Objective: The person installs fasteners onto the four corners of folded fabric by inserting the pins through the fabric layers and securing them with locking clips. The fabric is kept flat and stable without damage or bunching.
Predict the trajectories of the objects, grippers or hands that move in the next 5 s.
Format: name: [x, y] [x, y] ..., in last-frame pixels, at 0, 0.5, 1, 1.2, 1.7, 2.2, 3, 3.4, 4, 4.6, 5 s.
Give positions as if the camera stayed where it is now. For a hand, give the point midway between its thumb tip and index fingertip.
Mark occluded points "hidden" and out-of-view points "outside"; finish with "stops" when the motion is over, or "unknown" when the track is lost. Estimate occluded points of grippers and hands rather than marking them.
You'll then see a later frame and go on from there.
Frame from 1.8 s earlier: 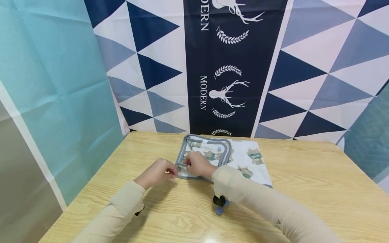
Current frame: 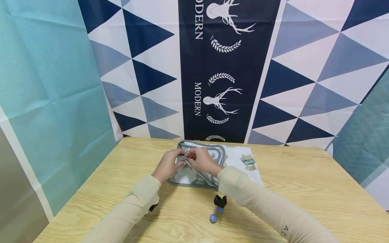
round blue fastener: [213, 218] [213, 218] [213, 218] [213, 218] [208, 213] [194, 179] [189, 153] stops
right hand: [193, 159] [195, 159] [208, 198] [216, 217] [214, 214] [199, 180] [196, 153] stops

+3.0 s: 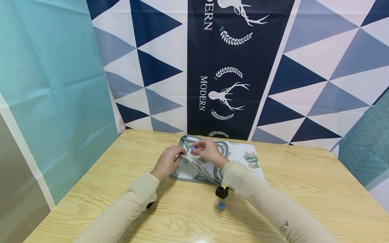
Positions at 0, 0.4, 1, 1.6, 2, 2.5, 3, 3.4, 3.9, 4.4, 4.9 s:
left hand: [190, 156] [191, 155] [191, 157] [191, 158] [191, 158] [192, 158] [192, 158] [190, 157] [190, 156] [184, 154] [172, 173]
right hand: [199, 149] [199, 150] [198, 150] [197, 150] [197, 151] [197, 151] [195, 152] [195, 154] [192, 156] [200, 155] [214, 146]

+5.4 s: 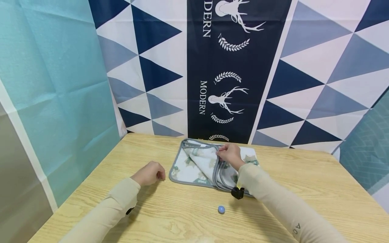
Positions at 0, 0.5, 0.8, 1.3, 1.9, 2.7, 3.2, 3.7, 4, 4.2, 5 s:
left hand: [166, 178] [169, 182] [170, 182] [168, 181] [171, 181] [187, 166] [189, 162] stops
right hand: [224, 152] [221, 150] [202, 160] [184, 180] [185, 176] [197, 157] [196, 157] [194, 159] [195, 160] [199, 160] [225, 207]

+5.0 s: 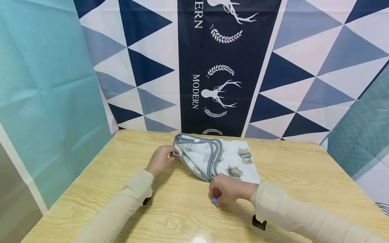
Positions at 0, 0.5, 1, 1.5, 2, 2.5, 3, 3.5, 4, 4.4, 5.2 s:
round blue fastener: [215, 200] [196, 165] [188, 150] [185, 146] [185, 147] [185, 148] [184, 148] [183, 151] [179, 155] [177, 160] [174, 164]
left hand: [185, 157] [184, 157] [184, 155] [185, 153] [184, 153] [185, 154] [184, 152] [184, 153] [181, 156] [179, 161] [180, 174]
right hand: [220, 201] [202, 167] [194, 152] [191, 148] [191, 148] [190, 149] [190, 149] [191, 150] [228, 144] [245, 164] [245, 164]

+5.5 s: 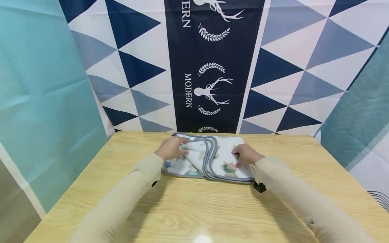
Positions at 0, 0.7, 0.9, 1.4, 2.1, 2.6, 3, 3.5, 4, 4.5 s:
round blue fastener: hidden hidden [206, 146] [175, 163] [173, 167] stops
round blue fastener: hidden hidden hidden [206, 146] [206, 146] hidden hidden hidden [188, 150] [173, 161]
left hand: [195, 148] [210, 145] [207, 147] [177, 159] [185, 158] [210, 140] [213, 137] [212, 143] [190, 147] [171, 160]

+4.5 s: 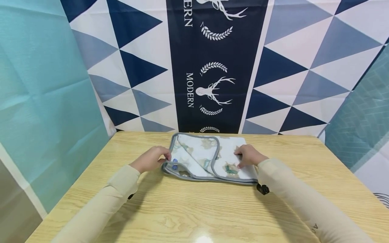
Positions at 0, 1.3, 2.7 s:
left hand: [173, 161] [222, 137] [169, 161]

